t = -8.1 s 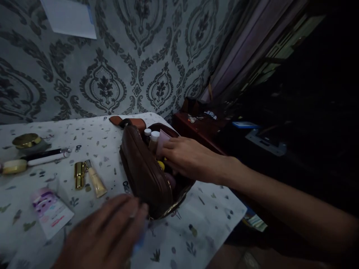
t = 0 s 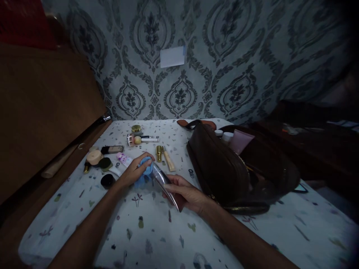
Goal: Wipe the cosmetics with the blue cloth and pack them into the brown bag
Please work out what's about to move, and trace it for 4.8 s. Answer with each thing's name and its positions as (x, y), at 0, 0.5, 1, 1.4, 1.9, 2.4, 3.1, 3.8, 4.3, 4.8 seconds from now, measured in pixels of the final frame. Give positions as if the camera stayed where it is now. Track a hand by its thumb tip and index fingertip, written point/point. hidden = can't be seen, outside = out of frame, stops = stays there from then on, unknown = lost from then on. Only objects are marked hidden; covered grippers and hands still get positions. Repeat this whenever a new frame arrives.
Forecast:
blue cloth: (145, 169) (144, 175) (143, 175) (141, 172) (149, 161) (149, 165) (153, 173) (153, 170) (148, 170) (149, 168)
shiny rose-gold tube: (167, 186) (165, 192) (164, 194) (162, 183) (166, 177) (167, 177) (173, 194) (163, 183) (165, 198) (162, 188)
left hand: (152, 159)/(154, 162) (153, 162)/(150, 169) (153, 159)/(148, 169) (150, 154)/(147, 157) (149, 163)/(150, 147) (149, 162)/(154, 153) (154, 163)/(157, 160) (154, 157)/(151, 166) (147, 156)/(151, 163) (146, 154)/(149, 161)
right hand: (164, 186)/(161, 182) (157, 197)/(162, 190) (155, 200)/(162, 192) (160, 191)/(160, 183) (163, 182)/(162, 178) (163, 182)/(164, 177) (167, 188)/(163, 187) (161, 197)/(162, 173) (168, 186)/(154, 189) (164, 178)/(162, 185)

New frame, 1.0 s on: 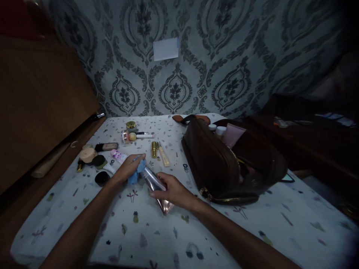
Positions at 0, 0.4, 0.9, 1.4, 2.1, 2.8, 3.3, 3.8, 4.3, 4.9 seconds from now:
blue cloth: (137, 171) (135, 168) (143, 157) (142, 161) (147, 168) (146, 166) (141, 165) (143, 163) (143, 160) (148, 157)
shiny rose-gold tube: (158, 188) (156, 178) (159, 172) (161, 172) (165, 189) (157, 178) (158, 193) (155, 183) (154, 182) (156, 180)
left hand: (147, 154)/(142, 165) (143, 150)/(141, 153) (142, 159)/(143, 142) (143, 158)/(147, 149) (147, 159)/(150, 155) (147, 152)/(145, 162) (140, 151)/(144, 159) (139, 149)/(143, 157) (140, 147)/(145, 154) (142, 148)/(157, 153)
right hand: (148, 195)/(156, 187) (153, 186)/(153, 178) (156, 177)/(156, 173) (156, 177)/(158, 172) (160, 183)/(157, 181) (155, 192)/(156, 168) (160, 181)/(147, 185) (157, 173)/(156, 180) (157, 173)/(158, 184) (159, 171)/(159, 184)

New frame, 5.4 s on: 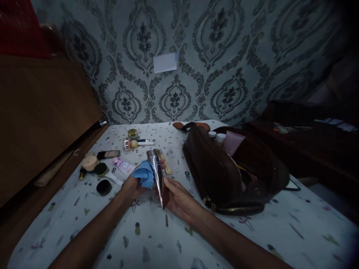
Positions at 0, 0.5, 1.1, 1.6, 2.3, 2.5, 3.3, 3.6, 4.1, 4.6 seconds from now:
blue cloth: (144, 174) (151, 178) (165, 187) (149, 187) (146, 181) (157, 180) (150, 188) (155, 186) (145, 184) (145, 189)
shiny rose-gold tube: (158, 177) (152, 173) (163, 176) (156, 182) (153, 181) (161, 173) (160, 178) (163, 176) (143, 197) (142, 199)
left hand: (153, 169)/(157, 163) (153, 169)/(155, 163) (163, 183)/(164, 170) (151, 182)/(155, 177) (150, 173)/(147, 177) (156, 173)/(157, 174) (155, 174)/(151, 186) (159, 174)/(155, 182) (152, 181)/(152, 177) (154, 180)/(157, 185)
right hand: (163, 176)/(161, 185) (164, 177)/(161, 173) (166, 174)/(167, 173) (166, 175)/(167, 173) (165, 174)/(168, 170) (164, 176)/(164, 170) (161, 185)/(160, 171) (161, 180)/(164, 177) (159, 195)/(155, 180) (160, 194)/(156, 178)

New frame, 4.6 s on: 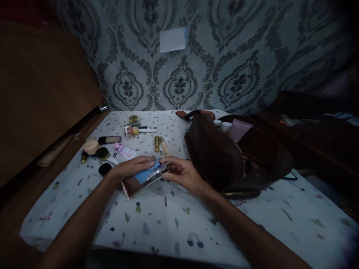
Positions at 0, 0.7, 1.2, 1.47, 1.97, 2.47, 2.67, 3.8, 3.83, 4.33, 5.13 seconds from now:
blue cloth: (147, 172) (132, 155) (135, 154) (145, 152) (159, 171) (151, 168) (153, 172) (151, 165) (152, 165) (156, 162) (208, 93)
shiny rose-gold tube: (144, 181) (148, 163) (154, 153) (159, 152) (164, 150) (155, 142) (169, 158) (182, 156) (182, 156) (194, 154) (262, 113)
left hand: (156, 164)/(159, 169) (139, 155)/(140, 151) (139, 141)/(138, 144) (142, 140)/(144, 143) (165, 156)/(165, 160) (162, 160)/(161, 158) (164, 172)/(162, 166) (166, 165)/(160, 158) (166, 165)/(161, 157) (171, 162)/(163, 152) (239, 97)/(220, 96)
right hand: (162, 177)/(158, 162) (164, 166)/(167, 159) (166, 163)/(164, 156) (163, 165)/(166, 159) (165, 165)/(168, 159) (165, 168)/(164, 155) (167, 162)/(169, 154) (179, 156)/(184, 148) (179, 156)/(184, 147) (188, 160)/(191, 140) (262, 156)/(258, 158)

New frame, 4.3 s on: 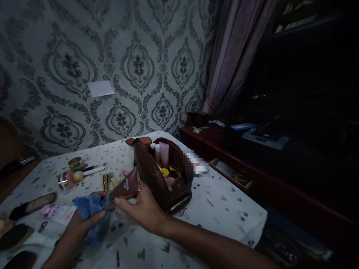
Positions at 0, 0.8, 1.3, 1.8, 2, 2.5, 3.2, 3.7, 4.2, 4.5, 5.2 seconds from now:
blue cloth: (93, 213) (115, 139) (156, 136) (166, 134) (169, 132) (174, 134) (168, 142) (158, 147) (158, 149) (157, 166) (158, 192)
shiny rose-gold tube: (125, 188) (148, 147) (161, 149) (165, 152) (166, 151) (169, 152) (165, 154) (164, 153) stops
left hand: (108, 206)/(103, 195) (134, 139)/(129, 136) (153, 140)/(150, 143) (162, 139)/(154, 138) (166, 137)/(156, 137) (171, 138)/(162, 136) (167, 145)/(158, 146) (153, 146)/(163, 141) (151, 150)/(163, 144) (151, 165)/(163, 158) (172, 207)/(179, 203)
right hand: (116, 200)/(120, 175) (174, 169)/(174, 170) (179, 172)/(180, 176) (181, 173)/(181, 177) (180, 173)/(182, 177) (181, 172)/(183, 176) (178, 172)/(181, 175) (177, 172)/(181, 174) (178, 172)/(178, 174) (179, 167)/(180, 170) (183, 176)/(176, 174)

